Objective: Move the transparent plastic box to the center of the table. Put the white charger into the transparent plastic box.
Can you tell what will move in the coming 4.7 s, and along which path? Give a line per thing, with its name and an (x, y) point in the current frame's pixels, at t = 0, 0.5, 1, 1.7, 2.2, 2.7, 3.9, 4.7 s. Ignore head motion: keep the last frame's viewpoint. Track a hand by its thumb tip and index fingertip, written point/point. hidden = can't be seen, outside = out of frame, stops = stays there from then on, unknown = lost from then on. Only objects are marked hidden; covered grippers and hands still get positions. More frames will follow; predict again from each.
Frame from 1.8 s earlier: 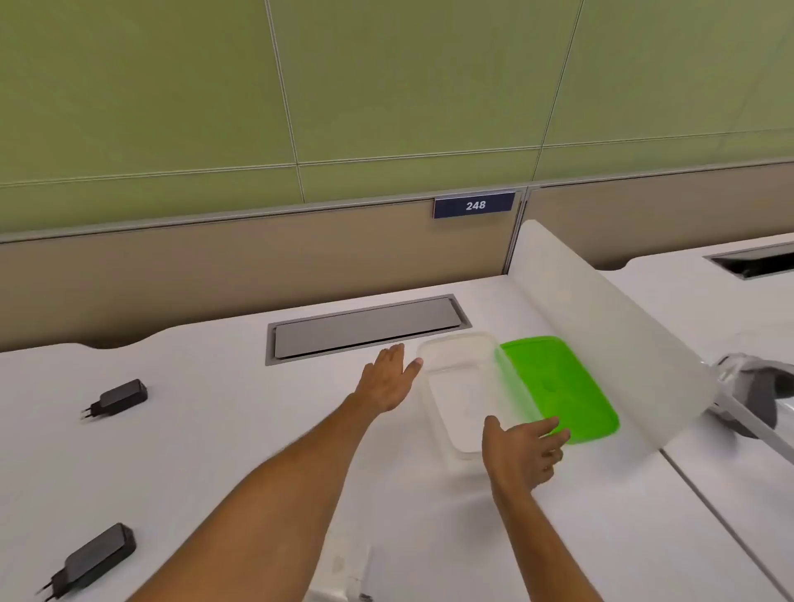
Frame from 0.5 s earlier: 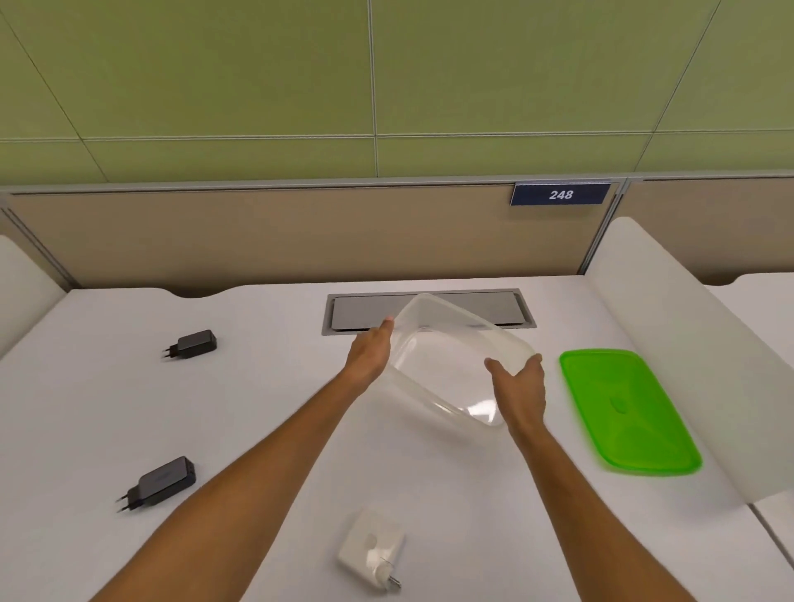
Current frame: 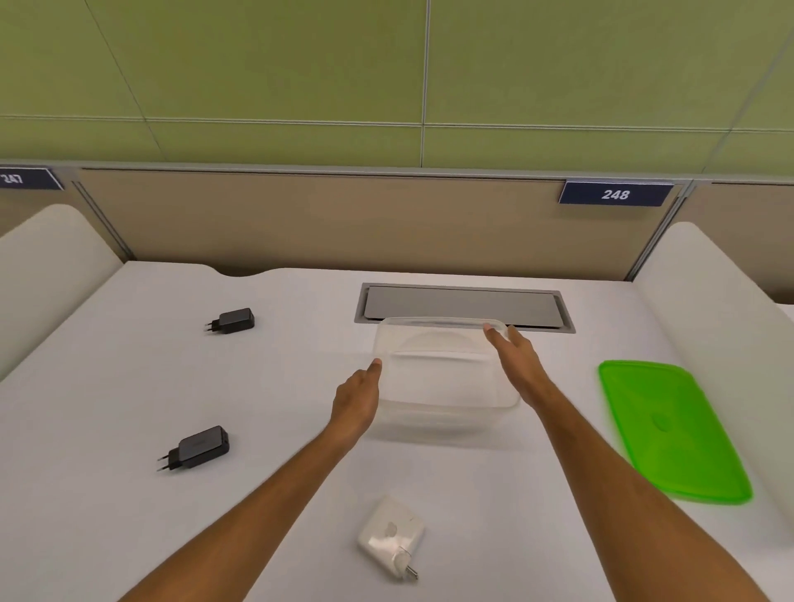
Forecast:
white charger: (392, 536) (392, 536) (392, 536) (392, 536) (390, 542) (387, 548) (394, 413) (441, 385)
left hand: (372, 361)/(378, 388) (365, 363)/(372, 389) (352, 388)/(345, 381) (338, 453)/(321, 418) (338, 452)/(322, 418) (327, 461)/(315, 426) (314, 486)/(303, 442) (313, 489)/(300, 448)
right hand: (488, 324)/(509, 324) (482, 325)/(499, 328) (470, 337)/(506, 320) (357, 509)/(368, 449) (359, 537)/(389, 473) (360, 553)/(396, 477) (387, 442)/(410, 386) (445, 406)/(454, 375)

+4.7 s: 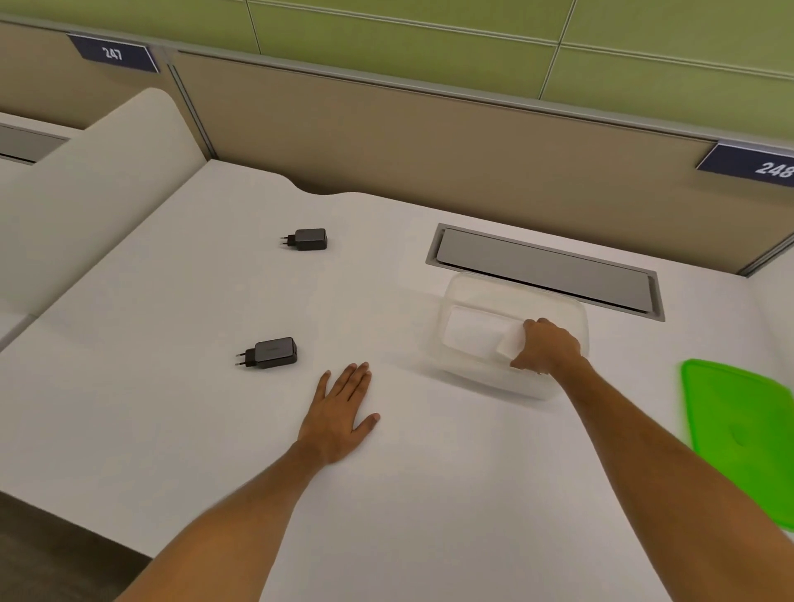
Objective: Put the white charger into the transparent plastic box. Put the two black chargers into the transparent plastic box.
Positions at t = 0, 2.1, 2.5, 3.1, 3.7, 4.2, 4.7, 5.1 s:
black charger: (272, 353) (269, 351) (265, 352) (300, 320) (435, 268) (483, 311) (466, 335) (462, 336)
right hand: (513, 366)/(527, 337) (275, 361)/(281, 333) (281, 358)/(274, 334) (321, 326)/(306, 299) (442, 282)/(448, 275) (483, 318)/(499, 322) (469, 341)/(484, 334) (470, 341)/(479, 338)

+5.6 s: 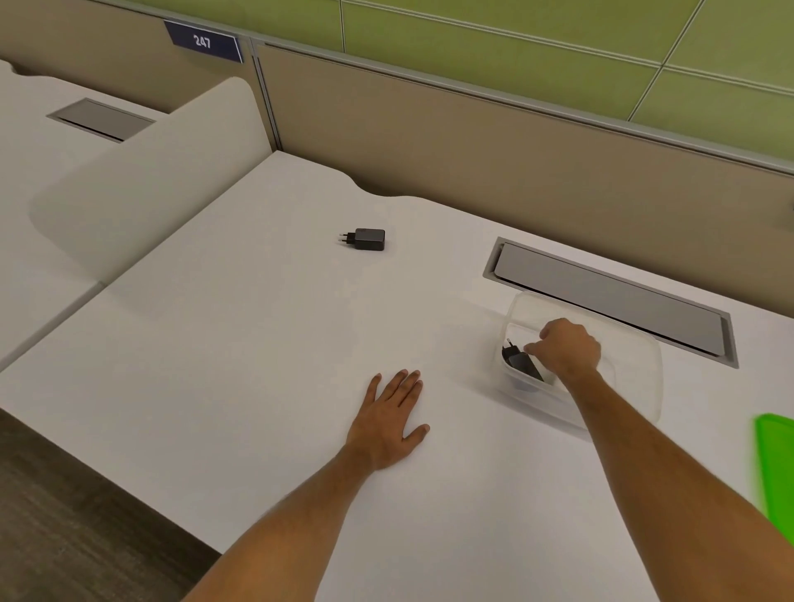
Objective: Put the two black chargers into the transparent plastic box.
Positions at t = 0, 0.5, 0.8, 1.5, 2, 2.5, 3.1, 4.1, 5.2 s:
black charger: (367, 240) (367, 240) (367, 240) (367, 240) (364, 237) (364, 239) (394, 240) (577, 317) (546, 343)
right hand: (533, 347)/(547, 343) (503, 290)/(498, 288) (452, 274)/(448, 271) (395, 256)/(393, 244) (373, 246)/(377, 226) (378, 248)/(381, 236) (411, 251)/(411, 239) (593, 335)/(596, 311) (572, 345)/(574, 323)

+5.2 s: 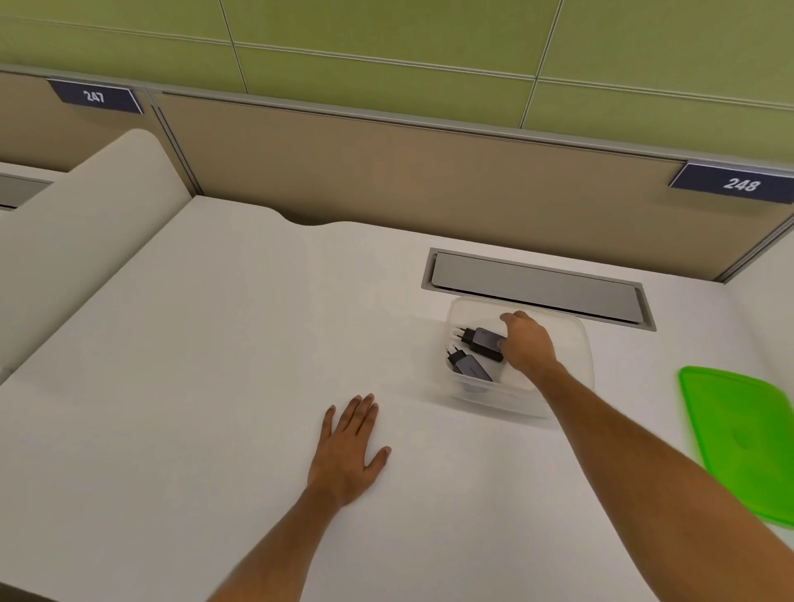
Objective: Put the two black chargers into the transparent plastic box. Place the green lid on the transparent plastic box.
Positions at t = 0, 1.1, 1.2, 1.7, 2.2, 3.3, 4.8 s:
green lid: (744, 439) (744, 439) (744, 439) (748, 446) (759, 419) (553, 319) (508, 347)
left hand: (384, 446)/(371, 406) (387, 451)/(372, 401) (388, 448)/(372, 401) (386, 435)/(376, 398) (412, 411)/(406, 371) (484, 347)/(490, 320) (448, 354)/(444, 339)
right hand: (509, 340)/(508, 318) (730, 509)/(740, 488) (731, 511)/(737, 490) (727, 514)/(711, 495) (764, 422)/(767, 404) (674, 259)/(686, 278) (580, 336)/(588, 317)

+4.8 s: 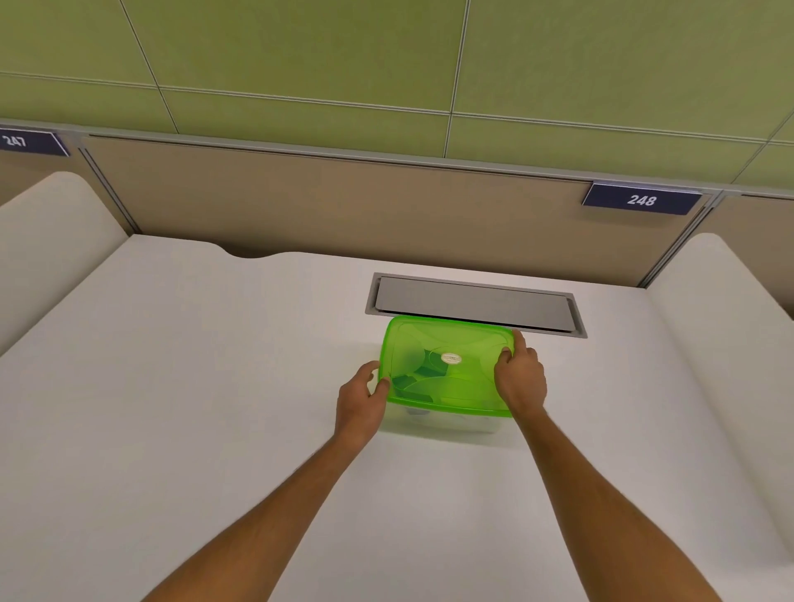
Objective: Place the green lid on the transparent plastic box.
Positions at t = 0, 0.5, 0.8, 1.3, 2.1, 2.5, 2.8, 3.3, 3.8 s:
left hand: (384, 379)/(381, 364) (395, 323)/(392, 318) (395, 314)/(401, 331) (396, 317)/(394, 336) (397, 314)/(397, 332) (397, 315)/(396, 334) (397, 314)/(397, 334) (391, 326)/(389, 346) (386, 360)/(379, 387)
right hand: (509, 350)/(517, 331) (507, 349)/(518, 332) (507, 349)/(517, 332) (506, 349)/(515, 333) (505, 320)/(508, 336) (505, 316)/(502, 337) (504, 314)/(503, 340) (516, 332)/(525, 359) (515, 368)/(522, 399)

